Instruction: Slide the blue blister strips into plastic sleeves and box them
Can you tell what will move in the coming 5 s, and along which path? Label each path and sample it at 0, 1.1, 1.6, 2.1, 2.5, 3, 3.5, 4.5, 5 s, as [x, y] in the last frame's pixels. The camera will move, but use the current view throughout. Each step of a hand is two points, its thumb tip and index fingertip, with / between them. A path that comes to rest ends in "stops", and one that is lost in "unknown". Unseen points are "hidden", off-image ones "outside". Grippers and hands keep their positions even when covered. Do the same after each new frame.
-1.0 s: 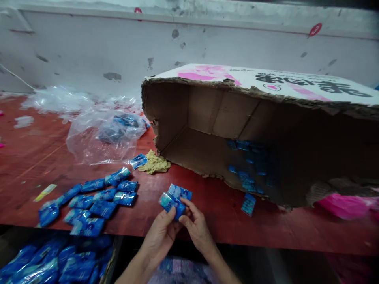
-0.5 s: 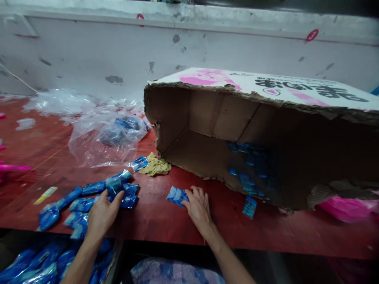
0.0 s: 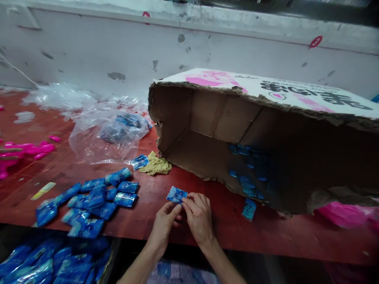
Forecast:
blue plastic sleeve: [177, 196] [177, 205] [181, 204] [187, 207] [182, 214] [178, 213] [178, 217] [175, 210] [177, 208]
blue blister strip: [249, 209] [249, 209] [249, 209] [249, 209] [249, 210] [207, 205] [208, 206] [200, 210] [192, 218]
left hand: [181, 206]/[179, 203] [183, 205]/[182, 209] [186, 206]/[184, 208] [195, 212]/[190, 210] [186, 212]/[181, 218] [178, 211]/[179, 215] [180, 214]/[180, 216] [168, 209]/[171, 214] [170, 207]/[174, 211]
right hand: [185, 202]/[181, 200] [184, 206]/[182, 212] [190, 205]/[186, 209] [194, 207]/[190, 214] [258, 213]/[245, 199] [210, 208]/[212, 200] [184, 207]/[185, 201] [196, 214]/[194, 204] [189, 222]/[186, 211]

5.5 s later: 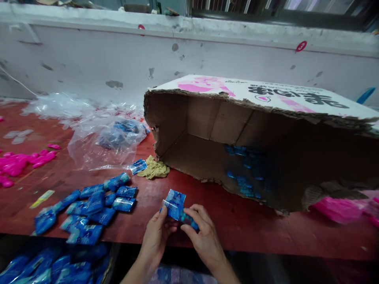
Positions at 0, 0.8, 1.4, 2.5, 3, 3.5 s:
blue plastic sleeve: [173, 210] [173, 213] [178, 214] hidden [97, 175] [97, 175]
blue blister strip: [188, 219] [178, 221] [180, 219] hidden hidden hidden
left hand: [169, 208]/[171, 213] [174, 211]/[177, 208] [179, 214]/[182, 213] unknown
right hand: [186, 226]/[182, 213] [183, 225]/[184, 202] [185, 223]/[185, 200] [181, 201]/[180, 199] [180, 204]/[177, 202] [179, 202]/[177, 206]

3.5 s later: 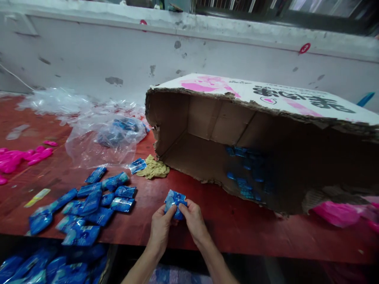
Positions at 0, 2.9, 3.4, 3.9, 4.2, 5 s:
blue plastic sleeve: [176, 207] [209, 164] [215, 163] [232, 168] [221, 177] [181, 200]
left hand: [177, 205]/[177, 209] [211, 164]/[208, 164] [216, 163]/[214, 165] [232, 165]/[230, 165] [223, 176]/[220, 176] [181, 197]/[180, 202]
right hand: [179, 203]/[178, 207] [222, 166]/[221, 158] [227, 180]/[222, 173] [240, 200]/[244, 189] [222, 200]/[225, 189] [207, 205]/[204, 197]

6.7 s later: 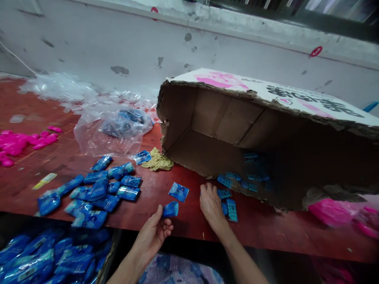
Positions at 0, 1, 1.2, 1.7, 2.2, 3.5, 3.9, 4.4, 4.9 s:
blue plastic sleeve: [171, 210] [174, 205] [174, 203] [175, 201] [174, 200] [176, 202] [177, 208] [163, 198] [120, 185]
blue blister strip: hidden [192, 220] [193, 205] [192, 200] [190, 203] [182, 207] [181, 215] hidden hidden
left hand: [164, 207]/[166, 214] [168, 203]/[169, 209] [168, 200]/[169, 207] [171, 199]/[172, 206] [172, 195]/[171, 197] [179, 201]/[183, 198] [179, 206]/[185, 207] [161, 196]/[168, 197] [154, 196]/[157, 194]
right hand: [206, 194]/[201, 191] [199, 205]/[195, 203] [200, 195]/[198, 193] [201, 192]/[200, 190] [199, 196]/[197, 195] [182, 213]/[186, 195] [176, 229]/[180, 194] [179, 215]/[181, 195] [185, 193]/[184, 191]

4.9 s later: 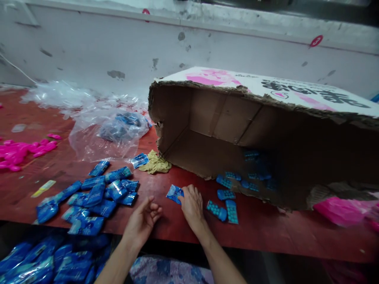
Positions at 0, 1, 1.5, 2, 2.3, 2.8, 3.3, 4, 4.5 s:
blue plastic sleeve: [175, 194] [175, 194] [174, 195] [172, 201] [173, 204] [176, 203] [175, 205] [174, 208] [178, 212]
blue blister strip: [217, 211] [217, 211] [217, 211] [217, 211] [217, 211] [217, 211] [217, 211] [211, 206] [218, 211]
left hand: [151, 200]/[153, 198] [157, 193]/[157, 192] [164, 199]/[164, 200] [173, 201]/[174, 202] [174, 202]/[174, 205] [177, 202]/[177, 203] [179, 202]/[178, 207] [173, 207]/[171, 213] [178, 208]/[177, 210]
right hand: [183, 195]/[182, 193] [163, 170]/[163, 169] [182, 193]/[180, 196] [179, 203]/[179, 192] [177, 202]/[175, 204] [182, 201]/[180, 207] [182, 201]/[181, 209] [211, 211]/[208, 197] [184, 207]/[185, 198]

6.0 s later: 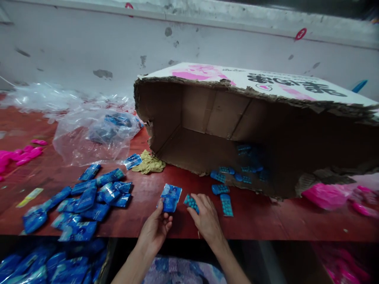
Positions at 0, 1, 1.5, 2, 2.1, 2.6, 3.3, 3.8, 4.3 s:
blue plastic sleeve: [169, 204] [171, 207] [168, 210] [173, 212] [173, 211] [173, 209] [173, 208] [169, 208] [132, 188]
blue blister strip: [192, 204] [183, 216] [174, 218] [177, 219] [177, 218] [178, 213] hidden hidden hidden
left hand: [164, 203]/[166, 206] [169, 202]/[170, 204] [169, 204]/[170, 204] [174, 212]/[180, 205] [175, 212]/[180, 206] [178, 209]/[182, 208] [176, 208]/[182, 209] [176, 209]/[181, 210] [133, 201]/[141, 196]
right hand: [191, 209]/[189, 196] [181, 218]/[178, 207] [180, 216]/[179, 206] [186, 220]/[180, 199] [186, 219]/[180, 200] [184, 210]/[181, 198] [184, 209]/[180, 200] [179, 212]/[176, 199] [179, 194]/[177, 194]

